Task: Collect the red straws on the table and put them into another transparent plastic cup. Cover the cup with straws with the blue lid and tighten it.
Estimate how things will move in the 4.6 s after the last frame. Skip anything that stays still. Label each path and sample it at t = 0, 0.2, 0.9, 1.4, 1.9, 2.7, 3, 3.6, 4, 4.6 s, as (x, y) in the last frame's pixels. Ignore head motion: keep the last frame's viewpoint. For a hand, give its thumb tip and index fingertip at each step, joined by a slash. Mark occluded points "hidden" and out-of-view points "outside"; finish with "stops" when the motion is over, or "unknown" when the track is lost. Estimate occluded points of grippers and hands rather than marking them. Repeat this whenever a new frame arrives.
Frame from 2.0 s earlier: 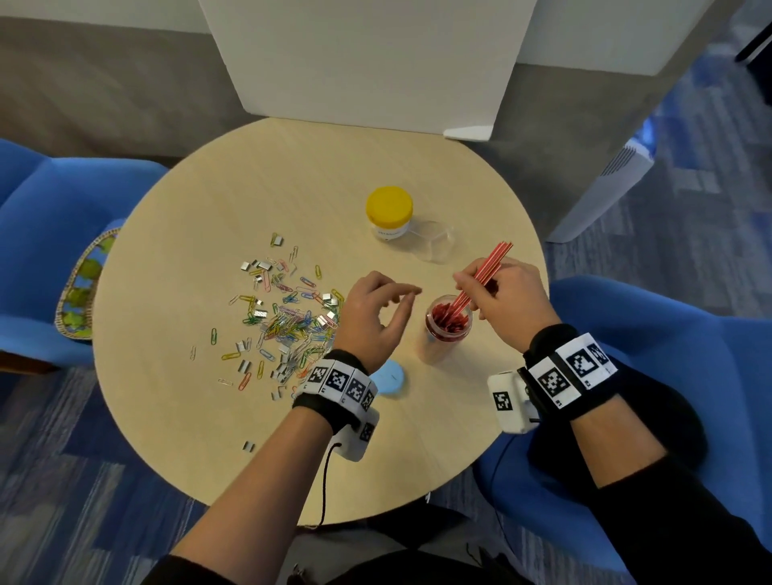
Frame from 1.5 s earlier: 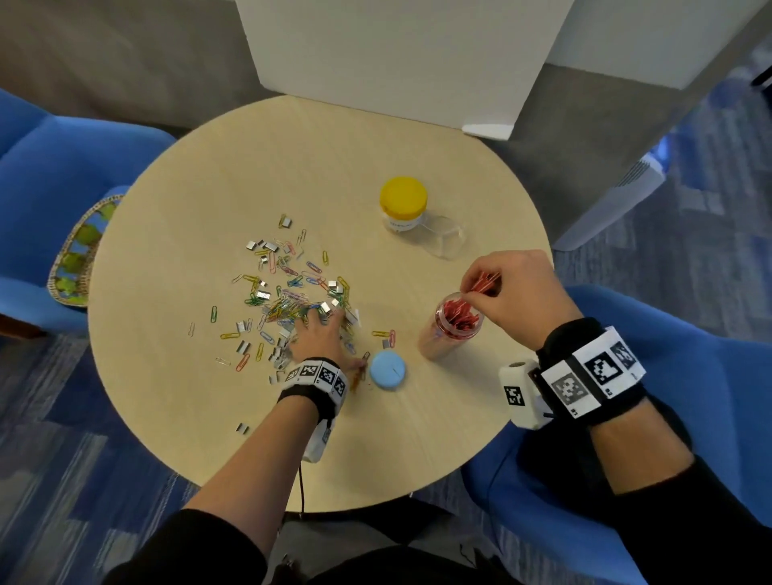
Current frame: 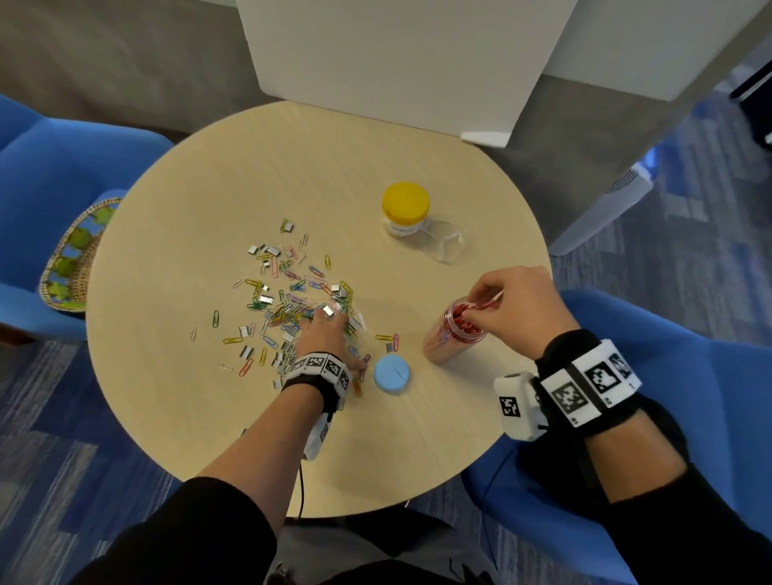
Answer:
blue round lid: (392, 373) (392, 373) (396, 370) (458, 270) (508, 286) (414, 263) (339, 244) (280, 203) (281, 230) (298, 227)
tall transparent plastic cup: (452, 333) (452, 333) (452, 333) (452, 333) (451, 333) (371, 291) (300, 276) (235, 223) (246, 245) (272, 243)
left hand: (367, 367)/(345, 320) (368, 366)/(344, 322) (407, 384)/(399, 345) (464, 256)/(445, 231) (444, 378)/(445, 316) (385, 325)/(382, 270) (309, 310)/(311, 260) (234, 258)/(242, 206) (245, 274)/(260, 230) (267, 270)/(284, 227)
right hand: (468, 312)/(468, 306) (464, 309)/(459, 308) (465, 315)/(454, 312) (464, 312)/(475, 239) (487, 303)/(518, 274) (401, 294)/(404, 239) (322, 270)/(307, 227) (239, 174)/(282, 207) (236, 229)/(278, 225) (266, 183)/(312, 235)

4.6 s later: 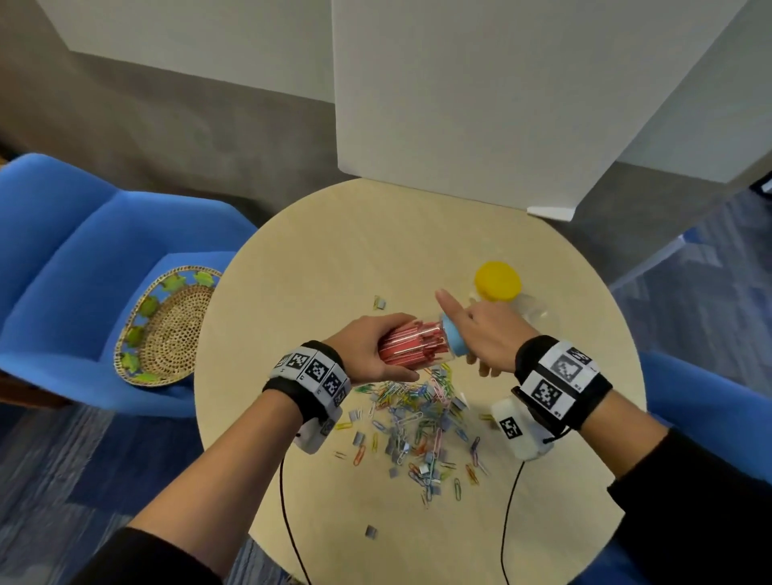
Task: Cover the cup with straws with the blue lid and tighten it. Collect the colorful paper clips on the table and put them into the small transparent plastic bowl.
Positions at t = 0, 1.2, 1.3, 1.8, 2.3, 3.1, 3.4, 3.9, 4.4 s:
blue round lid: (455, 335) (480, 290) (478, 290) (456, 258) (437, 247) stops
tall transparent plastic cup: (415, 344) (438, 308) (435, 311) (436, 278) (427, 272) (426, 280) stops
small transparent plastic bowl: (528, 310) hidden hidden hidden (526, 315) (470, 361) (478, 359) stops
pile of colorful paper clips: (419, 422) (419, 422) (419, 422) (419, 422) (419, 422) (414, 416) (412, 413) (411, 408) (412, 406)
left hand: (420, 375)/(420, 325) (441, 339)/(439, 287) (438, 340)/(437, 289) (450, 300)/(434, 260) (441, 288)/(421, 253) (411, 357)/(405, 330) (416, 394)/(408, 349) (388, 422)/(394, 371) (378, 378)/(375, 376)
right hand: (435, 298)/(455, 336) (471, 307)/(466, 279) (466, 311)/(463, 280) (525, 291)/(520, 301) (524, 335)/(523, 334) (476, 382)/(478, 377) (433, 380)/(430, 361) (425, 418)/(430, 371) (431, 401)/(424, 379)

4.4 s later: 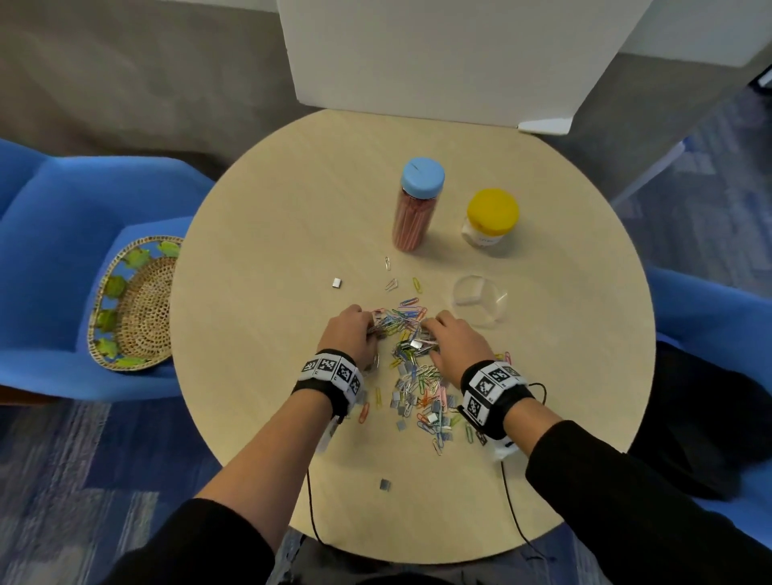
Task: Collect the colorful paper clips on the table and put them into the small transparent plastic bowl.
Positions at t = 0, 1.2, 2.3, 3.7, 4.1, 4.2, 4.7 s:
pile of colorful paper clips: (414, 356) (447, 392) (413, 363) (420, 366) (443, 403) stops
left hand: (374, 332)/(370, 330) (493, 278)/(484, 274) (412, 395)/(363, 335) (403, 328)/(402, 320) (471, 276)/(465, 270) (477, 271)/(473, 264) (469, 288)/(473, 278)
right hand: (433, 349)/(423, 327) (515, 295)/(513, 283) (445, 355)/(428, 327) (451, 365)/(445, 362) (477, 352)/(476, 345) (485, 346)/(485, 338) (512, 315)/(511, 306)

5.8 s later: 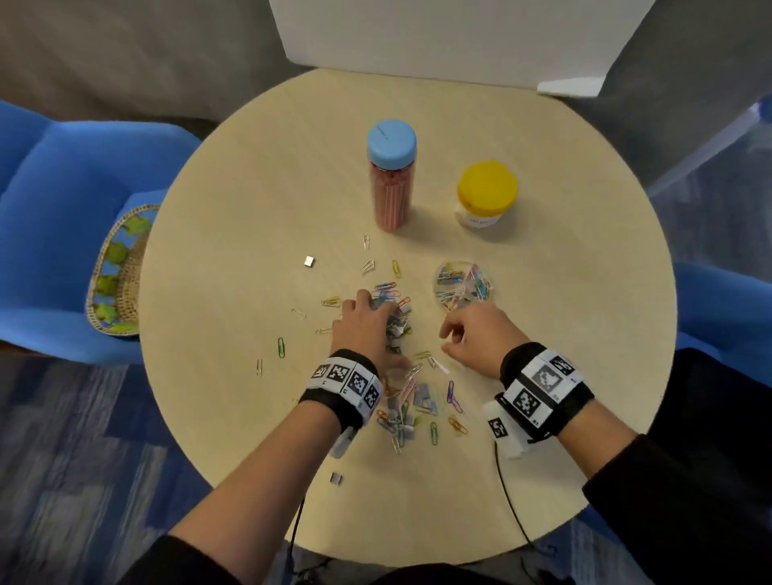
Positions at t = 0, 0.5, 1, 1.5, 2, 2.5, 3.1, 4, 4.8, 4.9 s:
pile of colorful paper clips: (402, 362) (390, 371) (380, 377) (413, 384) (413, 384) (413, 384) (413, 384) (373, 371) (410, 396) (410, 396)
left hand: (408, 361)/(392, 309) (389, 325)/(386, 315) (382, 323)/(373, 313) (419, 276)/(413, 272) (471, 260)/(465, 253) (477, 263)/(476, 260) (387, 289)/(384, 272) (359, 359)/(363, 345) (415, 307)/(413, 301) (424, 297)/(420, 293)
right hand: (446, 342)/(440, 332) (394, 410)/(401, 363) (415, 384)/(415, 380) (472, 333)/(476, 324) (505, 294)/(510, 287) (501, 274)/(505, 268) (471, 262)/(459, 261) (405, 359)/(398, 341) (461, 300)/(463, 288) (481, 280)/(481, 270)

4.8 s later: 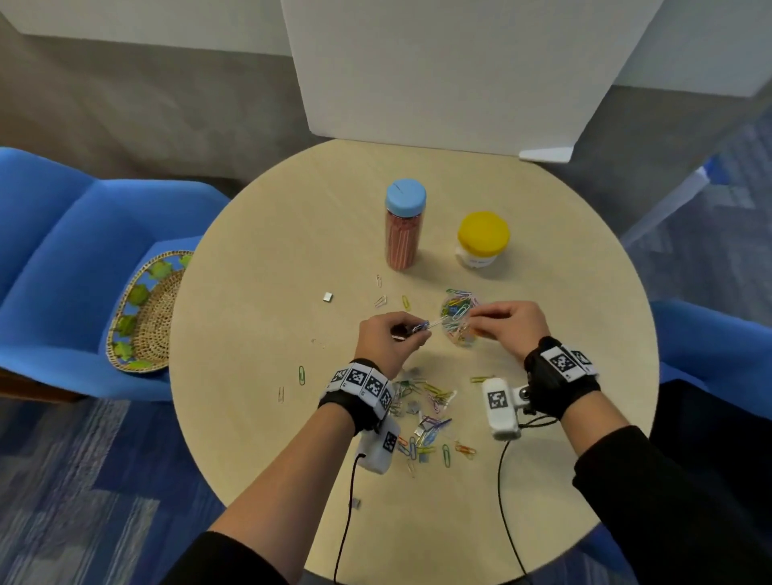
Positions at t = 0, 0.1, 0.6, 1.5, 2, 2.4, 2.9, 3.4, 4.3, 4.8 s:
pile of colorful paper clips: (420, 416) (420, 416) (420, 416) (420, 416) (420, 416) (420, 416) (420, 416) (396, 405) (390, 394) (390, 394)
left hand: (427, 333)/(424, 328) (434, 325)/(430, 321) (466, 314)/(460, 310) (462, 327)/(464, 325) (464, 323)/(466, 321) (462, 326)/(458, 318) (306, 363)/(269, 342) (373, 488)/(340, 390) (348, 319)/(334, 288) (335, 361)/(318, 322)
right hand: (467, 327)/(468, 316) (483, 309)/(483, 301) (497, 307)/(486, 298) (458, 295)/(452, 288) (481, 304)/(477, 300) (492, 387)/(486, 364) (460, 402)/(450, 373) (454, 467)/(477, 467) (387, 303)/(374, 279) (411, 321)/(391, 291)

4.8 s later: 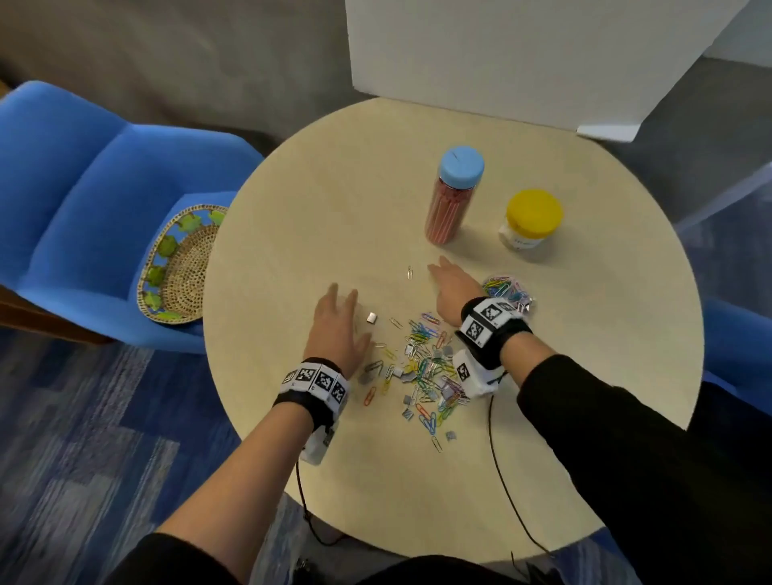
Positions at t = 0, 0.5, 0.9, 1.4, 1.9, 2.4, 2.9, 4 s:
pile of colorful paper clips: (426, 368) (420, 380) (421, 378) (423, 374) (427, 368) (457, 380) (457, 380) (433, 364)
left hand: (369, 331)/(354, 290) (381, 392)/(375, 343) (375, 384)/(347, 343) (416, 402)/(370, 328) (411, 360)/(410, 350) (438, 316)/(431, 307) (496, 282)/(488, 275) (409, 414)/(408, 338)
right hand: (449, 298)/(429, 265) (430, 300)/(412, 282) (434, 336)/(405, 319) (445, 349)/(429, 331) (429, 362)/(428, 345) (472, 324)/(474, 314) (520, 285)/(520, 276) (430, 400)/(440, 363)

